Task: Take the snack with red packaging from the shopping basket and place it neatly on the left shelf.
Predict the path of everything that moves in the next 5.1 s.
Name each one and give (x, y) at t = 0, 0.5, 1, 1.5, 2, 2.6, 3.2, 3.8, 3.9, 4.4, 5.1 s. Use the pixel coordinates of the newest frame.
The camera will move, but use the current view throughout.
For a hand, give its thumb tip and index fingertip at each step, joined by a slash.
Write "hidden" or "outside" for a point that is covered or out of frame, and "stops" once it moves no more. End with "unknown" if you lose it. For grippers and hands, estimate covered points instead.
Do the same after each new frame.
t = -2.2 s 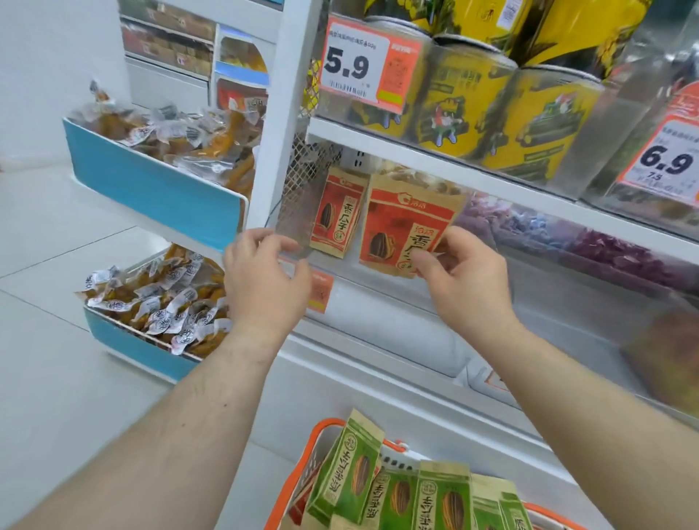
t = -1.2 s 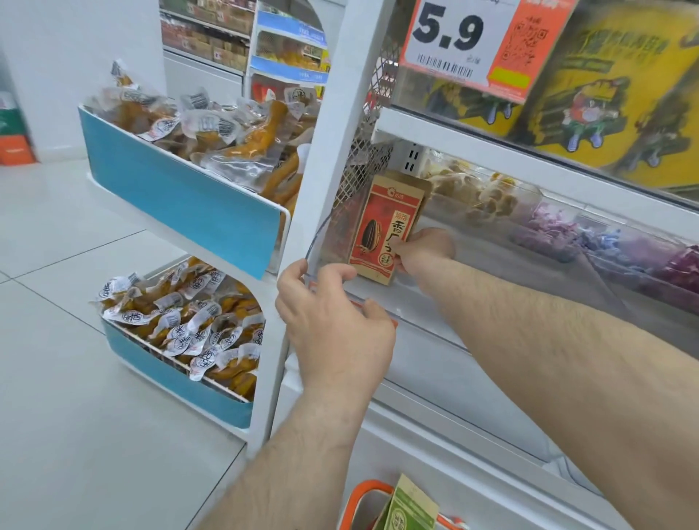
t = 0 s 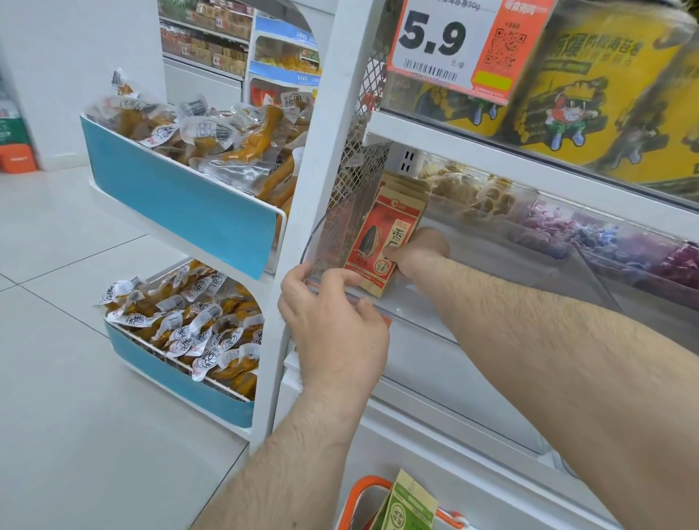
red sunflower seed packet: hidden hidden hidden hidden outside outside (537, 527) (492, 449) (499, 453) (535, 367) (444, 254)
left hand: (364, 294)/(362, 276) (365, 293)/(364, 276) (365, 293)/(366, 276) (362, 293)/(358, 275) (389, 431)/(387, 415) outside (458, 425)/(456, 439) (438, 421)/(447, 371) (442, 417)/(456, 369) (436, 416)/(443, 386) (337, 284)/(321, 265)
right hand: (384, 248)/(393, 248) (366, 262)/(378, 252) (359, 268)/(383, 253) (379, 264)/(396, 264) (454, 358)/(447, 365) outside (537, 516)/(532, 516) (485, 437)/(481, 399) (469, 420)/(461, 398) (493, 351)/(474, 348) (437, 278)/(443, 264)

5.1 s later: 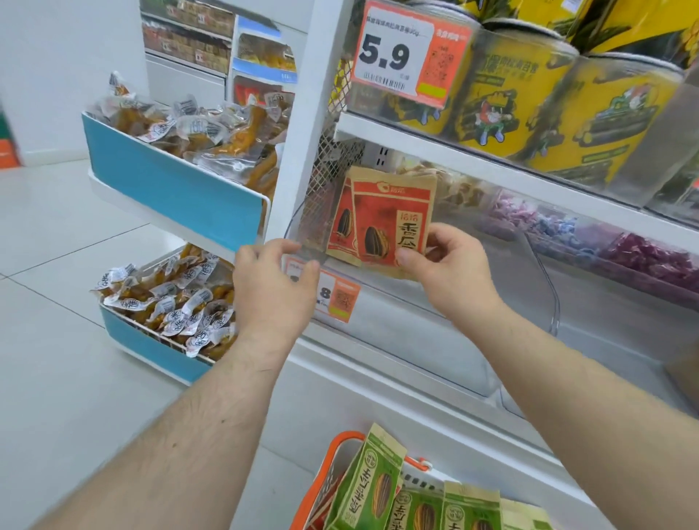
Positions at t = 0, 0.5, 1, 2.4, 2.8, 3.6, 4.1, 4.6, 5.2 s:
red sunflower seed packet: (391, 224) (357, 218) (351, 221) (351, 222) stops
left hand: (313, 257)/(300, 243) (329, 261)/(326, 253) (331, 261)/(338, 255) stops
right hand: (396, 252)/(400, 239) (361, 236)/(364, 233) (351, 234)/(361, 240) (352, 251)/(364, 242) (346, 253)/(357, 244) (350, 255)/(358, 246) (348, 264)/(355, 255) (350, 260)/(355, 250) (343, 263)/(353, 251)

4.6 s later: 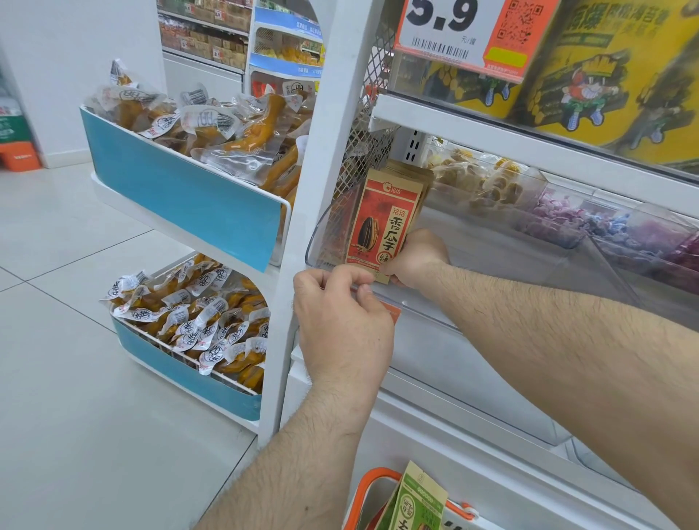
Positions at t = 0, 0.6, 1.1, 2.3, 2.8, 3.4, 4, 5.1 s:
red sunflower seed packet: (381, 226) (380, 232) (377, 237) (382, 228) (382, 233) (374, 249) (378, 274) (378, 274)
left hand: (365, 278)/(374, 271) (365, 277)/(374, 270) (363, 278)/(373, 271) (365, 279)/(375, 270) (366, 278)/(375, 272) (363, 279)/(372, 272) (392, 362)/(405, 369) outside/(450, 517)
right hand: (380, 270)/(386, 258) (373, 274)/(384, 259) (365, 281)/(382, 269) (362, 269)/(385, 252) (364, 259)/(389, 250) (365, 276)/(396, 267) (459, 288)/(459, 297) (522, 471)/(530, 490)

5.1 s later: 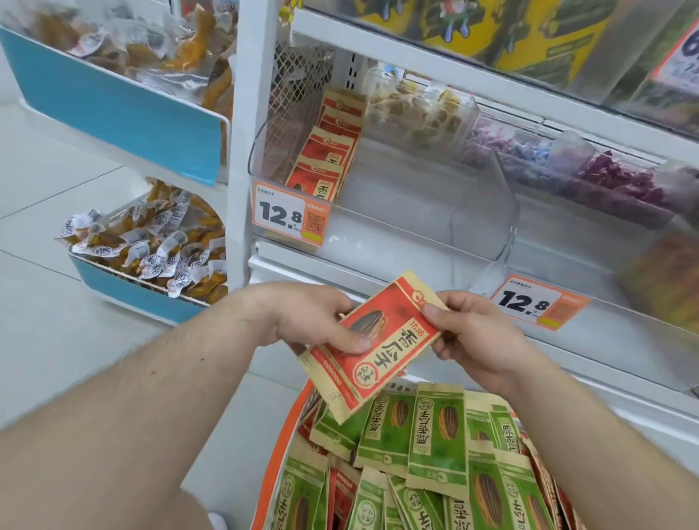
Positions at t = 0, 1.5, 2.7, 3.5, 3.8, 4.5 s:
red sunflower seed packet: (312, 182) (324, 148) hidden (328, 112) hidden hidden
red sunflower seed packet: (377, 345) (254, 139) (318, 106) (332, 154) (325, 151) (320, 151)
left hand: (372, 346)/(367, 341) (254, 160)/(256, 145) (303, 143)/(303, 102) (304, 150)/(300, 147) (304, 153)/(294, 138) (313, 158)/(315, 186)
right hand: (419, 311)/(421, 319) (320, 182)/(328, 174) (317, 165)/(326, 170) (352, 176)/(335, 166) (327, 188)/(325, 175) (313, 186)/(320, 178)

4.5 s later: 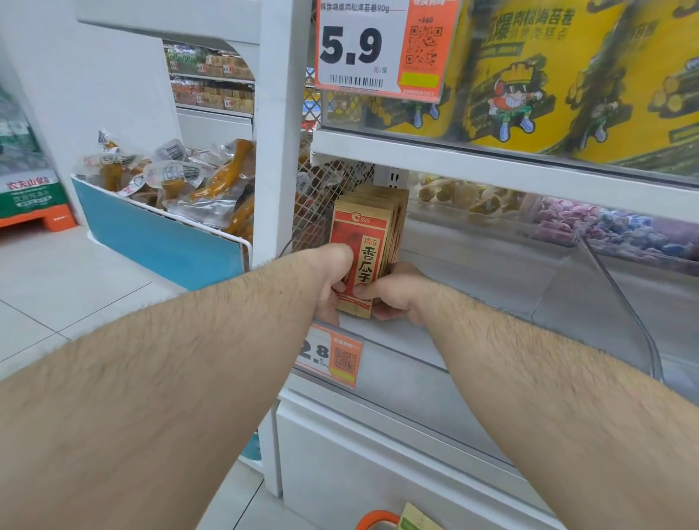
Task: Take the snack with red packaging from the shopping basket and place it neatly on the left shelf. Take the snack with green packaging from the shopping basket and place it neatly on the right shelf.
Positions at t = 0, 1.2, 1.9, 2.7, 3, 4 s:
left hand: (349, 266)/(352, 295) (418, 321)/(406, 318) outside outside outside (681, 303)/(657, 298)
right hand: (351, 294)/(361, 280) (420, 316)/(412, 319) outside outside outside outside

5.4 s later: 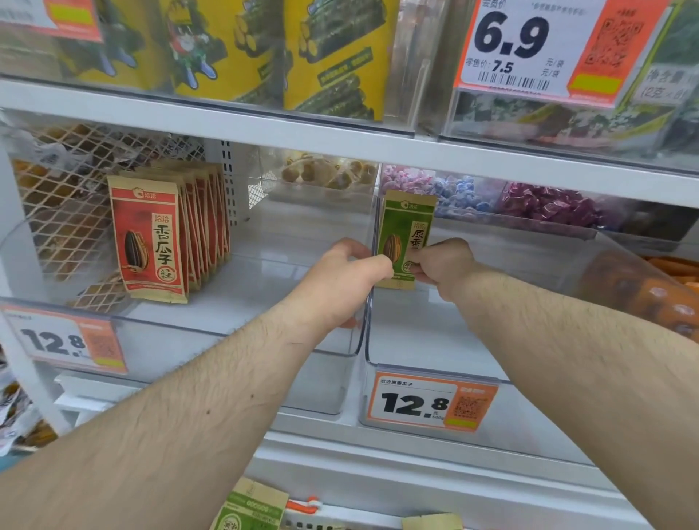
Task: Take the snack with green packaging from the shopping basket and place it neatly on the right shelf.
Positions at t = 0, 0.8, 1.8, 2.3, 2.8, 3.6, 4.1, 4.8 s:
green sunflower seed packet: outside outside outside outside outside (439, 236) (408, 249) (404, 243)
left hand: (386, 265)/(377, 255) (406, 311)/(382, 278) outside outside outside/(428, 523) (379, 274)/(379, 241) (383, 277)/(384, 246) (385, 276)/(387, 247)
right hand: (404, 250)/(411, 256) (481, 319)/(483, 330) outside outside/(419, 510) outside (444, 243)/(442, 239) (412, 249)/(419, 259) (406, 244)/(412, 255)

